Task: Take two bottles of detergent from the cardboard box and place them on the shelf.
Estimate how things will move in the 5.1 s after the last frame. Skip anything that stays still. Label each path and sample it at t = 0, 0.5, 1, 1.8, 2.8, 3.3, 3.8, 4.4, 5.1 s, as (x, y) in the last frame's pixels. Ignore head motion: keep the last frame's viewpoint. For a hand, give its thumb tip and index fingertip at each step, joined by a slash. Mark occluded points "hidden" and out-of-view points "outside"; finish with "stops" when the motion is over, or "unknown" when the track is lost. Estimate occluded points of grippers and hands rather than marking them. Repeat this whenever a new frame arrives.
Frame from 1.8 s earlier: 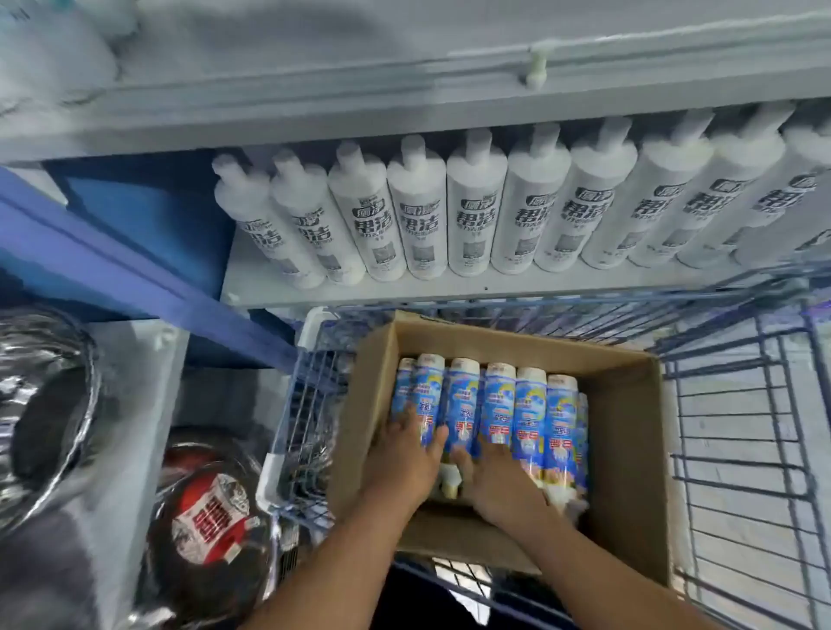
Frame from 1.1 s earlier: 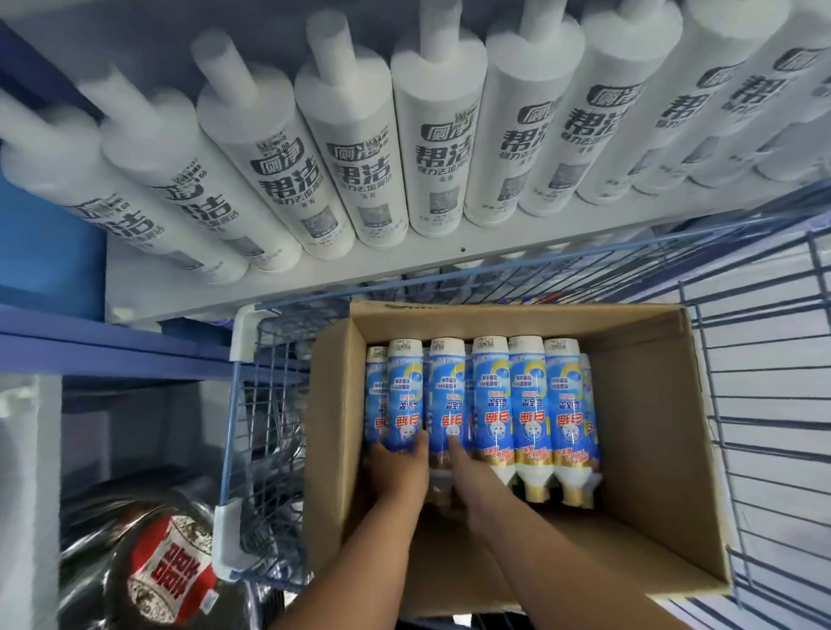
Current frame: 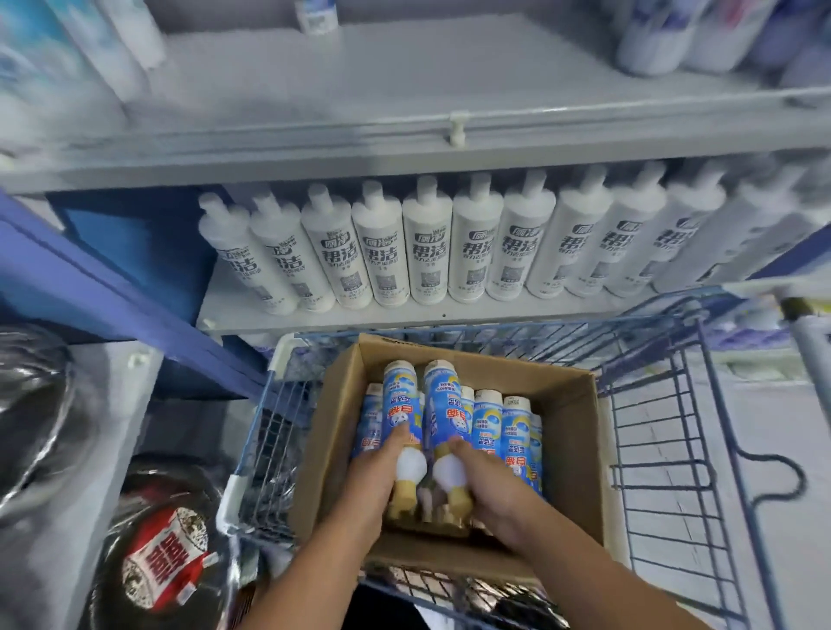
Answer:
blue-label detergent bottle with gold cap: (403, 429) (383, 346) (276, 140) (239, 48) outside outside outside outside outside
blue-label detergent bottle with gold cap: (447, 429) (466, 364) (399, 149) (326, 63) outside outside outside outside outside
left hand: (409, 425)/(416, 449) (393, 359)/(398, 378) (273, 125)/(314, 187) (194, 4)/outside outside outside outside (362, 3)/outside (368, 12)/outside
right hand: (453, 439)/(437, 454) (476, 382)/(455, 405) (407, 137)/(384, 205) (330, 55)/(333, 12) outside outside outside outside outside

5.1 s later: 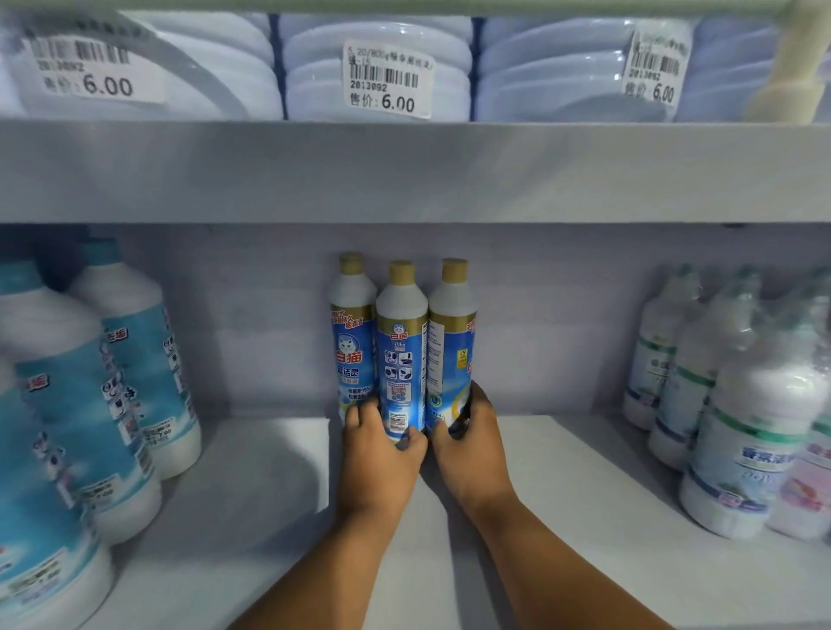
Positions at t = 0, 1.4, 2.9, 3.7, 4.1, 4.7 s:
left hand: (415, 430)/(387, 402) (407, 409)/(390, 412) (411, 399)/(394, 418) (404, 447)/(391, 447) (405, 529)/(384, 469) outside
right hand: (434, 417)/(440, 385) (441, 407)/(451, 380) (436, 406)/(451, 384) (435, 439)/(460, 416) (441, 515)/(471, 480) outside

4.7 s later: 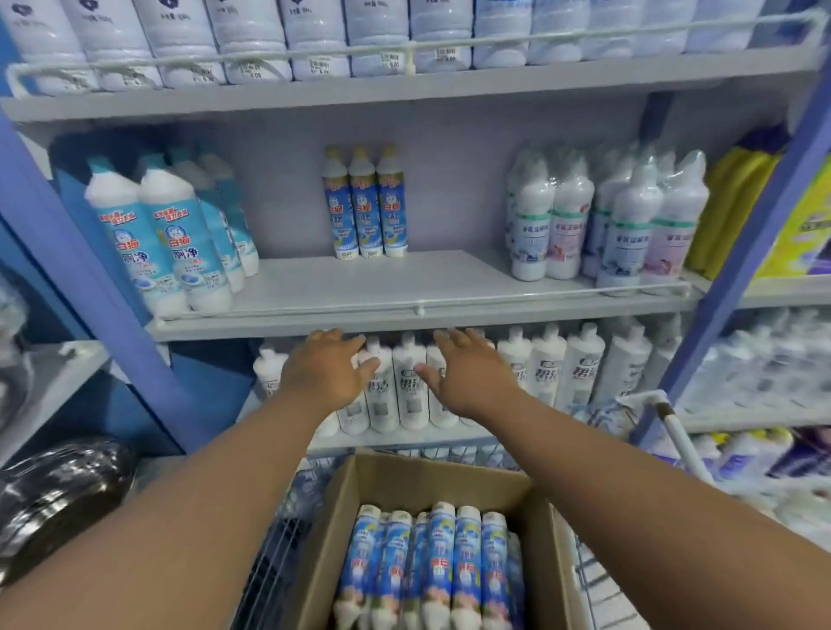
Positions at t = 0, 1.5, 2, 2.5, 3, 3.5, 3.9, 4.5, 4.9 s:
blue-label detergent bottle with gold cap: (439, 566) (439, 566) (437, 557) (432, 557) (409, 521) (373, 428) (346, 321) (339, 295) (338, 285)
blue-label detergent bottle with gold cap: (467, 569) (467, 569) (465, 568) (466, 561) (448, 515) (420, 433) (403, 318) (375, 295) (371, 286)
left hand: (376, 358)/(361, 334) (436, 575)/(420, 595) (446, 565)/(432, 588) (438, 538)/(419, 576) (421, 521)/(420, 552) (382, 427)/(390, 459) (343, 316)/(354, 342) (332, 279)/(337, 306) (328, 286)/(328, 275)
right hand: (420, 363)/(439, 328) (472, 594)/(473, 619) (456, 577)/(464, 610) (457, 547)/(463, 586) (439, 525)/(433, 548) (416, 446)/(408, 467) (394, 325)/(389, 348) (359, 276)/(352, 306) (360, 271)/(365, 264)

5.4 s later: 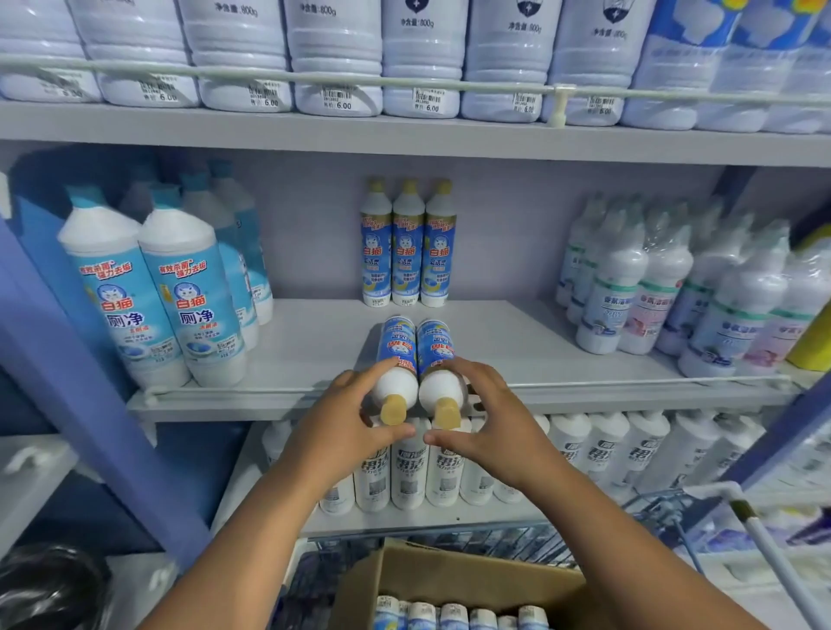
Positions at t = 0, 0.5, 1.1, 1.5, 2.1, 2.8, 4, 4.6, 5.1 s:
blue-label detergent bottle with gold cap: (396, 364) (390, 310) (393, 282) (400, 278) (407, 268) (408, 260) stops
blue-label detergent bottle with gold cap: (439, 366) (440, 312) (428, 288) (437, 282) (443, 267) (443, 259) stops
left hand: (417, 432)/(399, 357) (415, 317)/(397, 284) (407, 207)/(400, 230) (410, 315)/(400, 284) (417, 318)/(401, 297) (417, 312)/(403, 295) stops
right hand: (425, 438)/(440, 362) (430, 314)/(441, 294) (424, 214)/(431, 219) (423, 291)/(438, 263) (429, 307)/(441, 279) (431, 307)/(439, 282) (430, 305)/(443, 284) (431, 305)/(446, 288) (430, 306)/(445, 290)

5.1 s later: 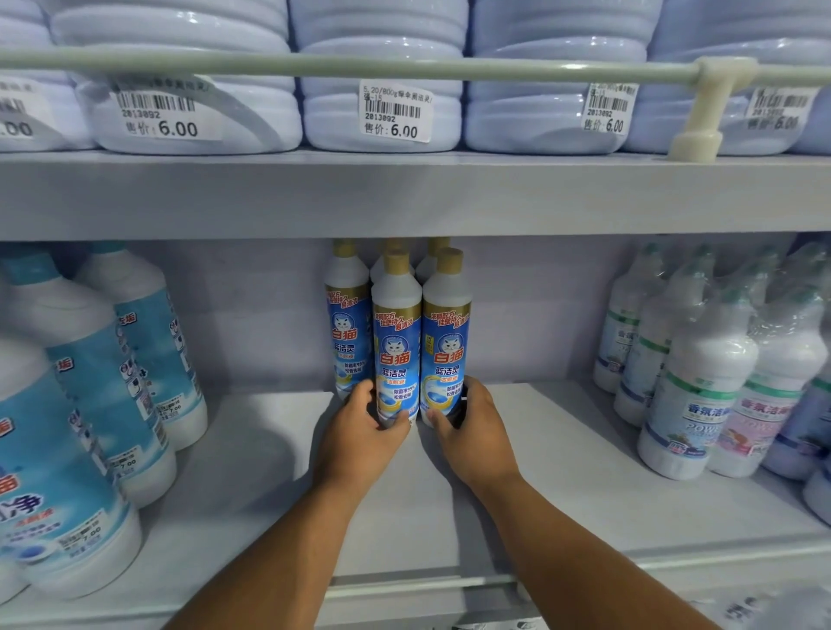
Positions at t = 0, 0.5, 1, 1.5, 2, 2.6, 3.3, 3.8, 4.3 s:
left hand: (411, 414)/(390, 392) (397, 435)/(381, 405) (441, 600)/(398, 502) outside outside outside outside outside outside
right hand: (427, 407)/(448, 380) (438, 433)/(449, 427) outside/(540, 536) outside outside outside outside outside outside

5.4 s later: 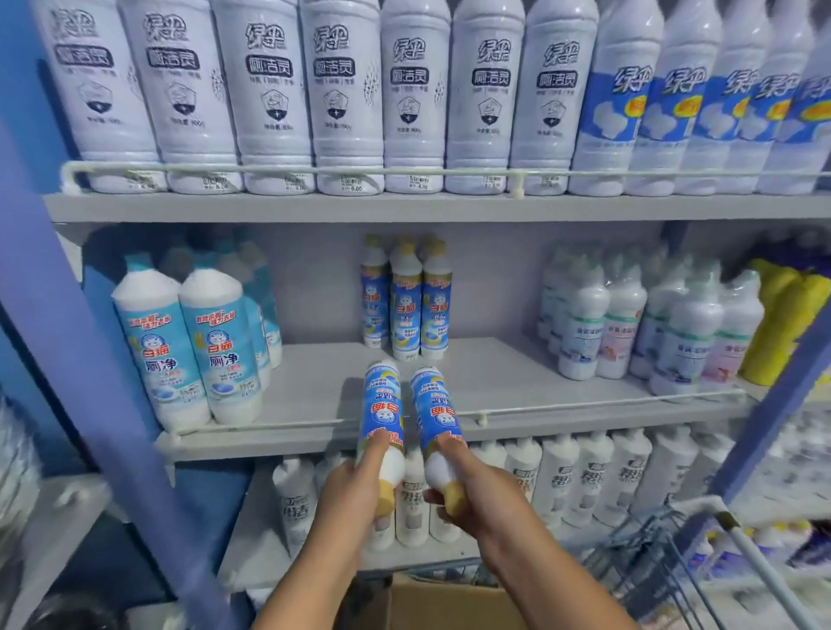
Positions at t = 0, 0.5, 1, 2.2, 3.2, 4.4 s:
blue-label detergent bottle with gold cap: (382, 429) (380, 413) (379, 406) (381, 337) (376, 320) (376, 312)
blue-label detergent bottle with gold cap: (439, 431) (421, 410) (418, 402) (416, 334) (415, 321) (412, 324)
left hand: (386, 427)/(393, 465) (378, 399)/(387, 431) (390, 429)/(374, 385) (396, 305)/(387, 296) (391, 359)/(374, 331) (383, 348)/(372, 335)
right hand: (436, 438)/(432, 462) (419, 409)/(419, 425) (403, 466)/(418, 389) (413, 295)/(414, 304) (401, 358)/(403, 329) (397, 368)/(404, 344)

